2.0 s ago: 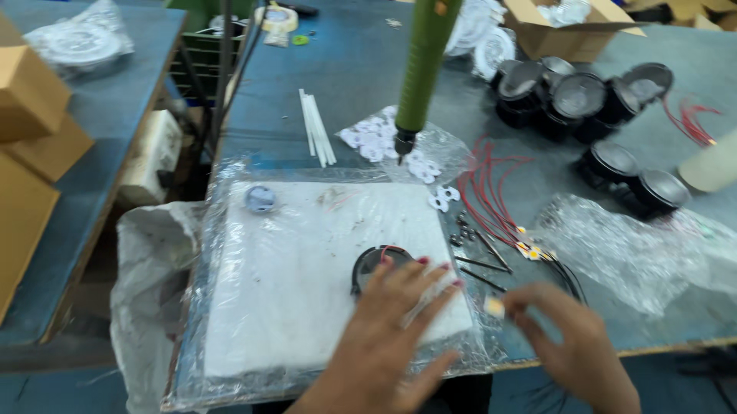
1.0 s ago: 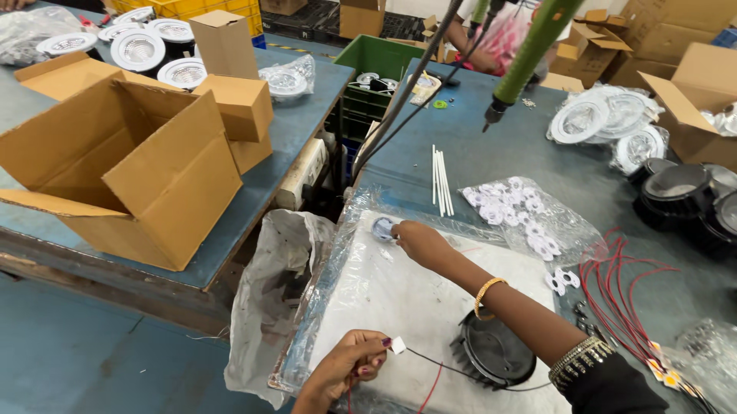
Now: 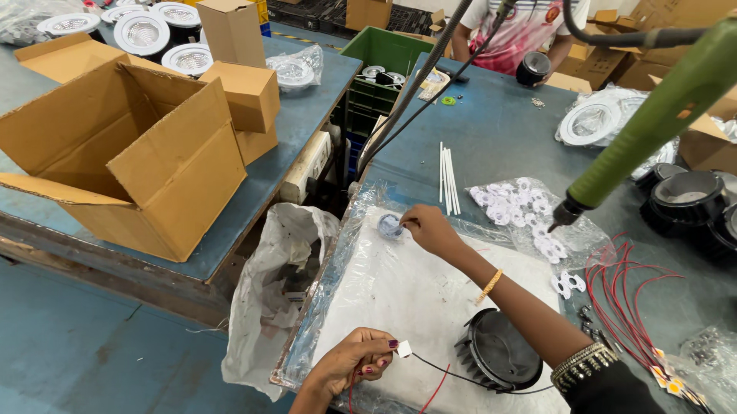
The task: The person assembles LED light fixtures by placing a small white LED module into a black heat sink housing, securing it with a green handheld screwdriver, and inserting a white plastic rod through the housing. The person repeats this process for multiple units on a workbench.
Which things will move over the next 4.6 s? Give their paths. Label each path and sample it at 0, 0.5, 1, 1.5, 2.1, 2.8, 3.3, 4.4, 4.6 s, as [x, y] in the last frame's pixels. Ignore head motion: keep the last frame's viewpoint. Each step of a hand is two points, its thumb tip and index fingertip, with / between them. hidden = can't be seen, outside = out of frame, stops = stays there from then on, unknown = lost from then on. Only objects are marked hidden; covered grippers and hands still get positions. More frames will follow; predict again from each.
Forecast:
LED module with red and black wires: [404, 348] [403, 348] [404, 318] [438, 339] [442, 352] [414, 350] [389, 341] [497, 388] [486, 390]
small paste applicator strip: [398, 225] [406, 236] [420, 255] [459, 342] [454, 368] [460, 337] [390, 237] [393, 249] [393, 249]
left hand: [390, 341]/[389, 355] [392, 341]/[387, 354] [387, 317]/[394, 330] [422, 339]/[433, 354] [425, 351]/[431, 371] [395, 348]/[408, 365] [370, 342]/[381, 356] [462, 374]/[455, 371] [466, 373]/[462, 371]
right hand: [399, 220]/[395, 219] [406, 227]/[399, 230] [437, 250]/[428, 253] [479, 363]/[476, 345] [452, 399]/[457, 385] [470, 354]/[461, 336] [390, 242]/[385, 234] outside/[507, 384] outside/[492, 383]

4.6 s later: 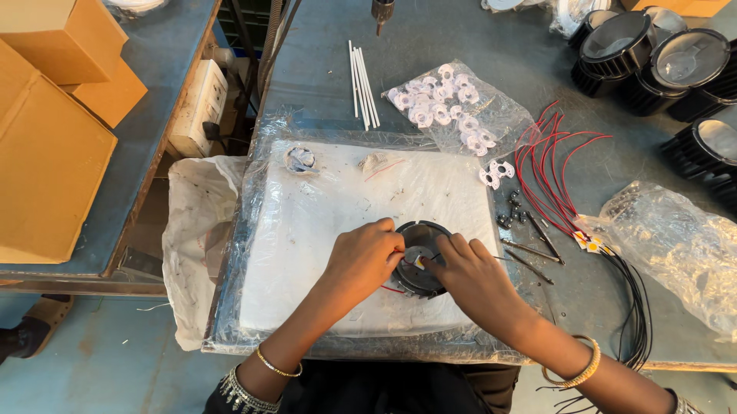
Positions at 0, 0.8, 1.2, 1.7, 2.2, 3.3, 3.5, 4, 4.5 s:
black round heat sink housing: [423, 259] [422, 263] [423, 270] [416, 304] [424, 313] stops
LED module with red and black wires: [420, 262] [417, 269] [417, 269] [417, 269] [417, 269] [410, 310] stops
white plastic LED holder: [489, 177] [489, 177] [492, 178] [419, 304] [414, 309] [418, 315] stops
left hand: [401, 254]/[398, 253] [424, 318]/[384, 229] [427, 312]/[393, 233] [423, 349]/[381, 269] [405, 320]/[398, 287] [401, 320]/[410, 298] [402, 318]/[411, 300] [402, 312]/[408, 301] [402, 325]/[409, 304]
right hand: [451, 274]/[425, 256] [500, 239]/[503, 241] [479, 180]/[491, 171] [425, 300]/[408, 284] [470, 270]/[462, 253] [454, 265]/[450, 260] stops

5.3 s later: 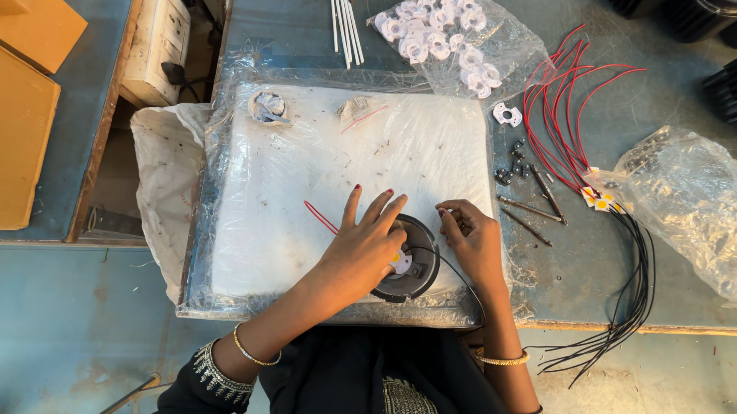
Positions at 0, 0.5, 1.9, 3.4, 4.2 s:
right hand: [442, 213]/[439, 208] [431, 269]/[422, 226] [361, 285]/[428, 252] [370, 177]/[368, 173] [439, 244]/[434, 231]

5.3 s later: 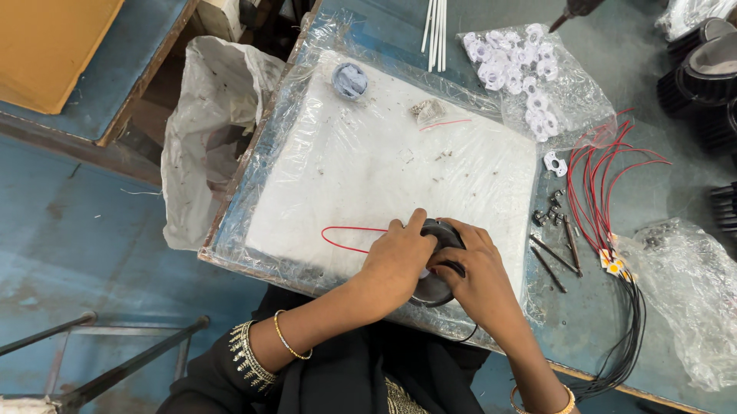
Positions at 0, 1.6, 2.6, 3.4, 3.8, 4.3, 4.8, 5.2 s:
black round heat sink housing: [432, 265] [436, 267] [443, 275] [445, 279] [448, 282] [451, 285] [453, 283] [443, 285]
white plastic LED holder: [424, 273] [429, 271] hidden hidden hidden hidden hidden [433, 293]
green electric screwdriver: [579, 7] outside [615, 310] [610, 313] [606, 321] [608, 323] [610, 319] [643, 320]
left hand: [409, 271]/[423, 253] [418, 270]/[423, 257] [411, 288]/[423, 264] [413, 295]/[424, 273] [420, 296]/[429, 277] [427, 300]/[433, 279] [424, 298]/[433, 277] [419, 294]/[444, 256]
right hand: [436, 273]/[433, 265] outside [612, 352]/[555, 278] [614, 355]/[558, 278] [609, 355]/[576, 288] [610, 362]/[581, 295] [618, 350]/[582, 284] [712, 384]/[631, 288]

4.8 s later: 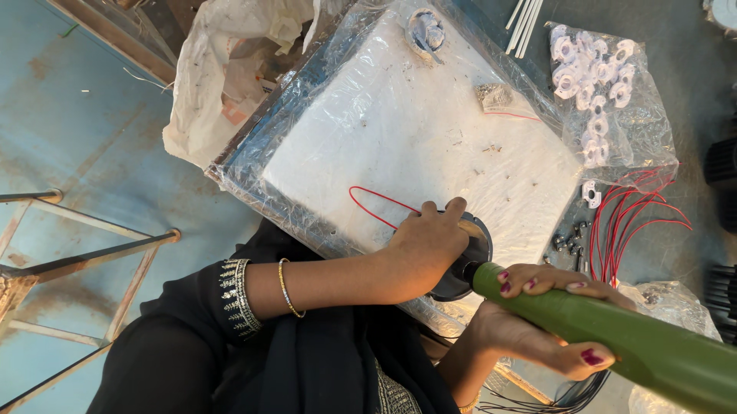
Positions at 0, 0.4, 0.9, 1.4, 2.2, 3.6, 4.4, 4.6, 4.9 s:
black round heat sink housing: [458, 256] [460, 261] [456, 262] [456, 267] [469, 287] stops
LED module with red and black wires: hidden hidden [434, 255] [436, 258] [451, 274] stops
white plastic LED holder: hidden [445, 266] [441, 263] [442, 267] [456, 281] stops
green electric screwdriver: [605, 328] [646, 339] [671, 389] [679, 392] outside [723, 401] [732, 392] outside outside
left hand: [423, 263]/[438, 246] [420, 257]/[456, 230] [397, 243]/[419, 229] [392, 243]/[418, 232] [420, 251]/[451, 228] [500, 168]/[503, 168] [496, 190]/[491, 187] [493, 197]/[487, 190] [508, 194]/[506, 187]
right hand: [614, 354]/[590, 290] [699, 403]/[642, 305] outside/[631, 329] outside/[627, 327] outside/[639, 344] outside/[639, 345] outside/[661, 349] outside/[682, 347] outside/[671, 347]

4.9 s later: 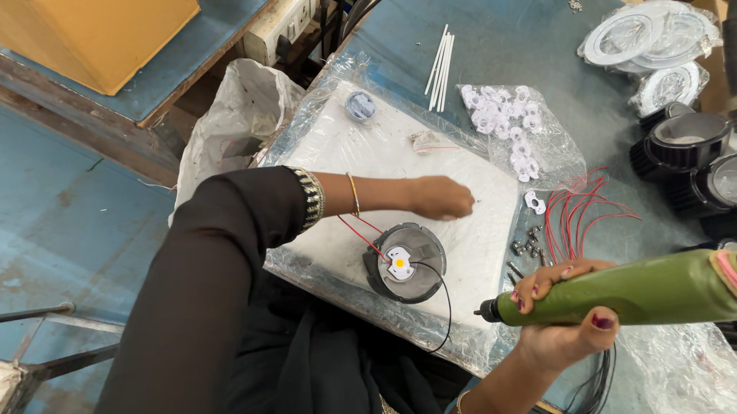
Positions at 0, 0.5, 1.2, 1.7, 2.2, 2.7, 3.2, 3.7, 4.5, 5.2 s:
green electric screwdriver: [610, 296] [597, 290] [581, 280] [578, 298] [563, 278] [559, 279] [546, 250] [512, 250] [500, 249] [495, 240]
left hand: [458, 217]/[455, 213] [407, 153]/[397, 147] [322, 181]/[323, 176] [360, 235]/[362, 228] [390, 280]/[400, 258] [403, 281]/[406, 260] [406, 257]/[426, 237] [387, 255]/[410, 234] [411, 321]/[391, 276] [414, 316]/[399, 280]
right hand: [611, 315]/[568, 284] [607, 305]/[568, 279] [613, 303]/[559, 266] [672, 358]/[576, 292] [702, 343]/[571, 274] [669, 354]/[552, 275] [549, 273]/[504, 232] [494, 268]/[475, 232] [478, 269]/[464, 233] [477, 258]/[463, 226]

